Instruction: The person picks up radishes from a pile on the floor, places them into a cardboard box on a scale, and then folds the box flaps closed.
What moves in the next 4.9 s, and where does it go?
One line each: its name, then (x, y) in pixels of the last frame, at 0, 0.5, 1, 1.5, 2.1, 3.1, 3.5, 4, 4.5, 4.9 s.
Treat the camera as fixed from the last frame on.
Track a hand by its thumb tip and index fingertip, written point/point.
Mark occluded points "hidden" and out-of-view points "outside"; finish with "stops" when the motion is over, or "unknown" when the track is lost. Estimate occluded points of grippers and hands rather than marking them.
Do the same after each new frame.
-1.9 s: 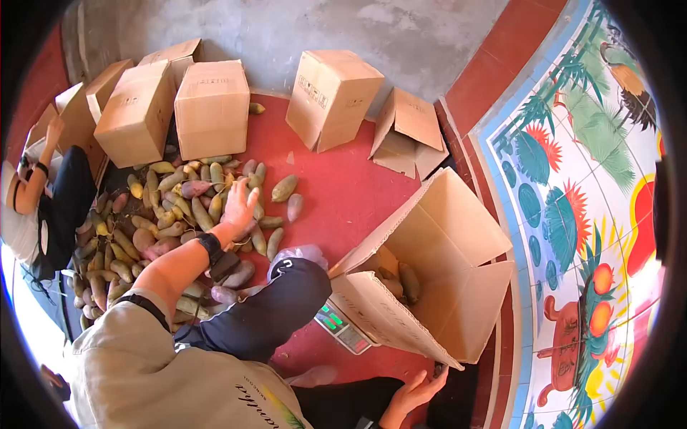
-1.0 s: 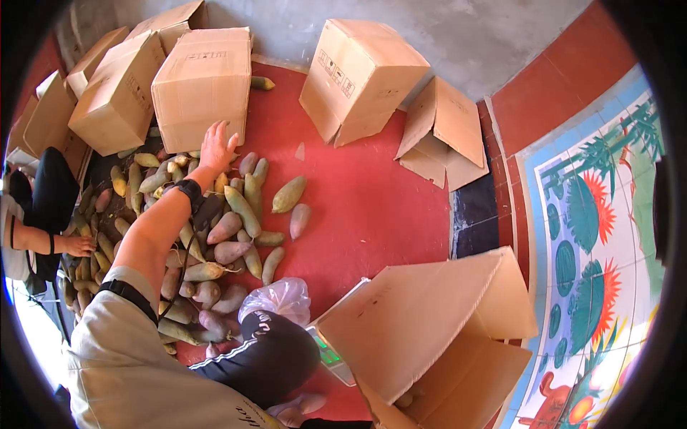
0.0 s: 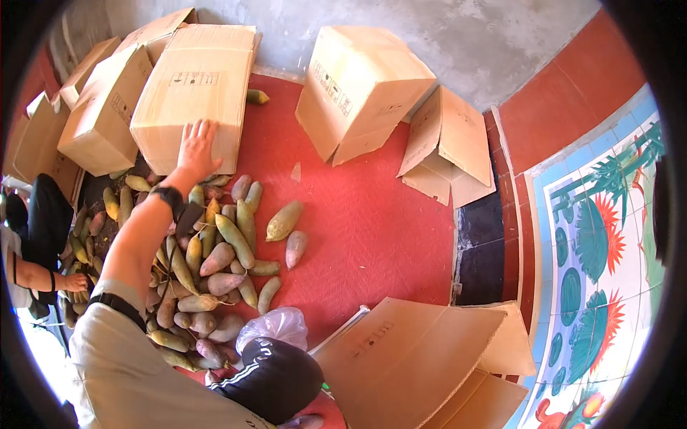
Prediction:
empty cardboard box: (196, 99) (249, 144) (287, 161) (346, 196) (397, 228) (374, 265) stops
plump pink radish: hidden hidden hidden hidden hidden hidden (217, 388) (214, 386) (205, 362) (186, 337)
left hand: (218, 161)/(213, 120) (214, 201)/(195, 161) (297, 153)/(308, 121) (327, 93)/(301, 99) (395, 263)/(399, 263) (256, 312)/(256, 310) (197, 359)/(192, 361) (211, 381)/(203, 377) (204, 363)/(195, 349) (167, 352)/(160, 348)
right hand: (362, 408)/(371, 403) (352, 416)/(362, 409) (319, 426)/(330, 418) outside outside outside outside outside outside outside

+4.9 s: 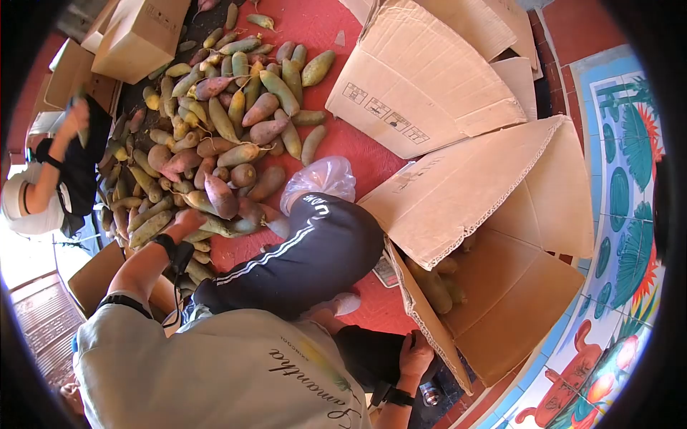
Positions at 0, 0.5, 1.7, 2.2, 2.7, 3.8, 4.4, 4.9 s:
left hand: (201, 222)/(194, 221) (196, 271)/(200, 261) (208, 286)/(210, 283) (205, 286)/(210, 282) (200, 297)/(204, 282) (170, 213)/(172, 197) (295, 215)/(303, 178) (351, 284)/(376, 237)
right hand: (408, 336)/(414, 332) (408, 338)/(411, 337) (407, 331)/(415, 327) (405, 332)/(409, 332) (395, 341)/(400, 342) (394, 339)/(399, 338) (403, 356)/(413, 351) (410, 390)/(415, 389)

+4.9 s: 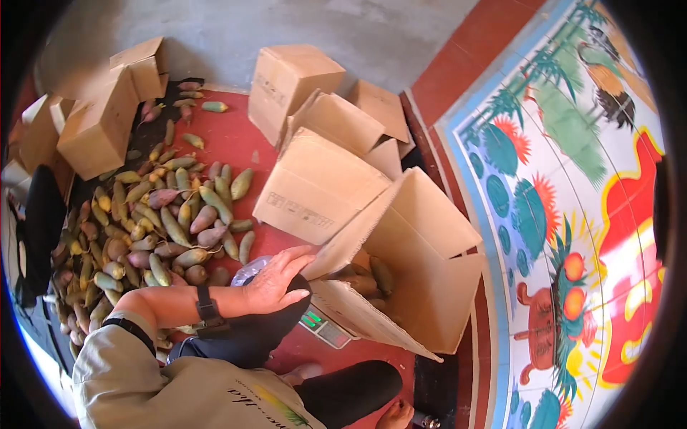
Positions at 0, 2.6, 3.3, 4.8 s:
open cardboard box with radishes: (395, 263) hidden (414, 267) (444, 400)

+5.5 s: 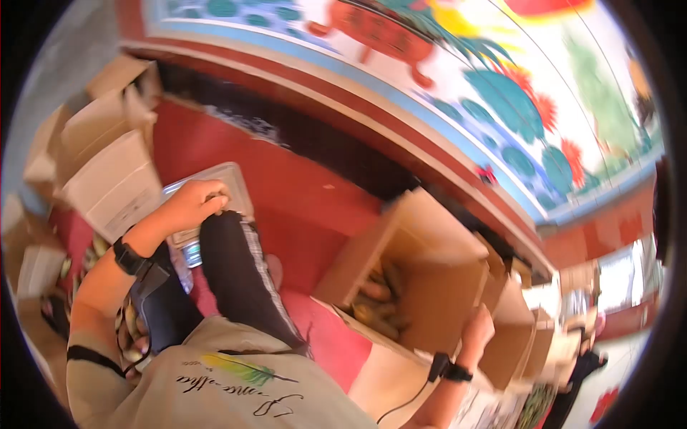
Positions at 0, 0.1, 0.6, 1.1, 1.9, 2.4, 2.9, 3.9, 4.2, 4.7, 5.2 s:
empty cardboard box: (107, 166) (107, 166) (107, 166) (107, 166) (107, 166) (107, 166) (107, 166) (107, 166) (107, 166) (104, 153) (100, 161)
left hand: (226, 203)/(228, 202) (192, 196)/(195, 195) (129, 225)/(125, 214) (113, 241)/(109, 229) (131, 231)/(126, 218) (132, 227)/(131, 216) (129, 225)/(130, 214) (128, 228)/(126, 217) (116, 222)/(111, 209) (84, 189)/(82, 179) (84, 212)/(84, 211)
right hand: (469, 312)/(473, 312) (464, 285)/(468, 285) (296, 154)/(305, 154) (333, 254)/(335, 256) (359, 309)/(364, 310) (352, 337)/(354, 336) (367, 322)/(367, 324) (362, 231)/(367, 233) (280, 186)/(283, 183) (263, 195)/(268, 193) (257, 195)/(265, 193)

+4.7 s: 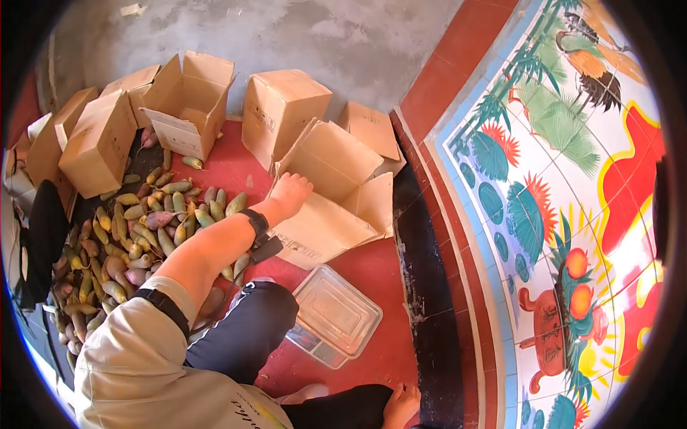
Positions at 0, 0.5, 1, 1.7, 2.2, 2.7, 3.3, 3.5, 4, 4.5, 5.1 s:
empty cardboard box: (331, 193) (321, 192) (281, 174) (276, 186) (370, 231) (410, 268) (383, 287) (385, 291) (382, 286) (383, 294) (383, 294)
left hand: (296, 200)/(303, 190) (275, 208)/(274, 206) (243, 176)/(240, 177) (271, 137)/(259, 139) (382, 176)/(370, 167) (412, 284)/(401, 278) (324, 335)/(320, 329) (321, 343)/(323, 340) (311, 330)/(315, 326) (335, 369)/(357, 375) outside
right hand: (401, 385)/(403, 386) (402, 385)/(404, 387) (401, 387)/(403, 388) (400, 382)/(403, 383) (377, 370)/(383, 362) (353, 350)/(372, 338) (319, 356)/(328, 349) (323, 351)/(331, 346) (323, 342)/(337, 336) (325, 352)/(332, 348) (332, 362)/(337, 357)

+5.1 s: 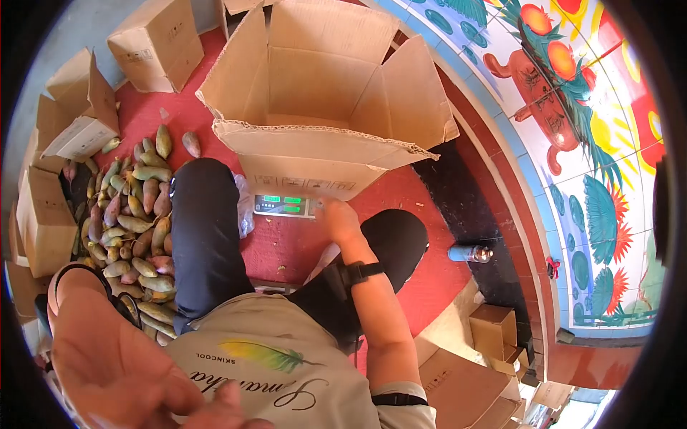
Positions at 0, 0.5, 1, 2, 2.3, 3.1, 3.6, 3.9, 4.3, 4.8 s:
left hand: (191, 395)/(202, 401) (212, 395)/(242, 420) (292, 376)/(332, 397) (227, 225)/(258, 222) (218, 194)/(238, 184) (226, 190)/(238, 172) (173, 226)/(172, 212) (203, 286)/(202, 281) (227, 316)/(231, 312) (197, 280)/(195, 280)
right hand: (316, 209)/(320, 201) (316, 209)/(320, 201) (315, 208)/(319, 200) (476, 284)/(483, 281) (494, 385)/(506, 389) (483, 337)/(488, 337) (431, 210)/(434, 205) (407, 198)/(407, 197) (393, 188)/(395, 188) (392, 196)/(394, 196)

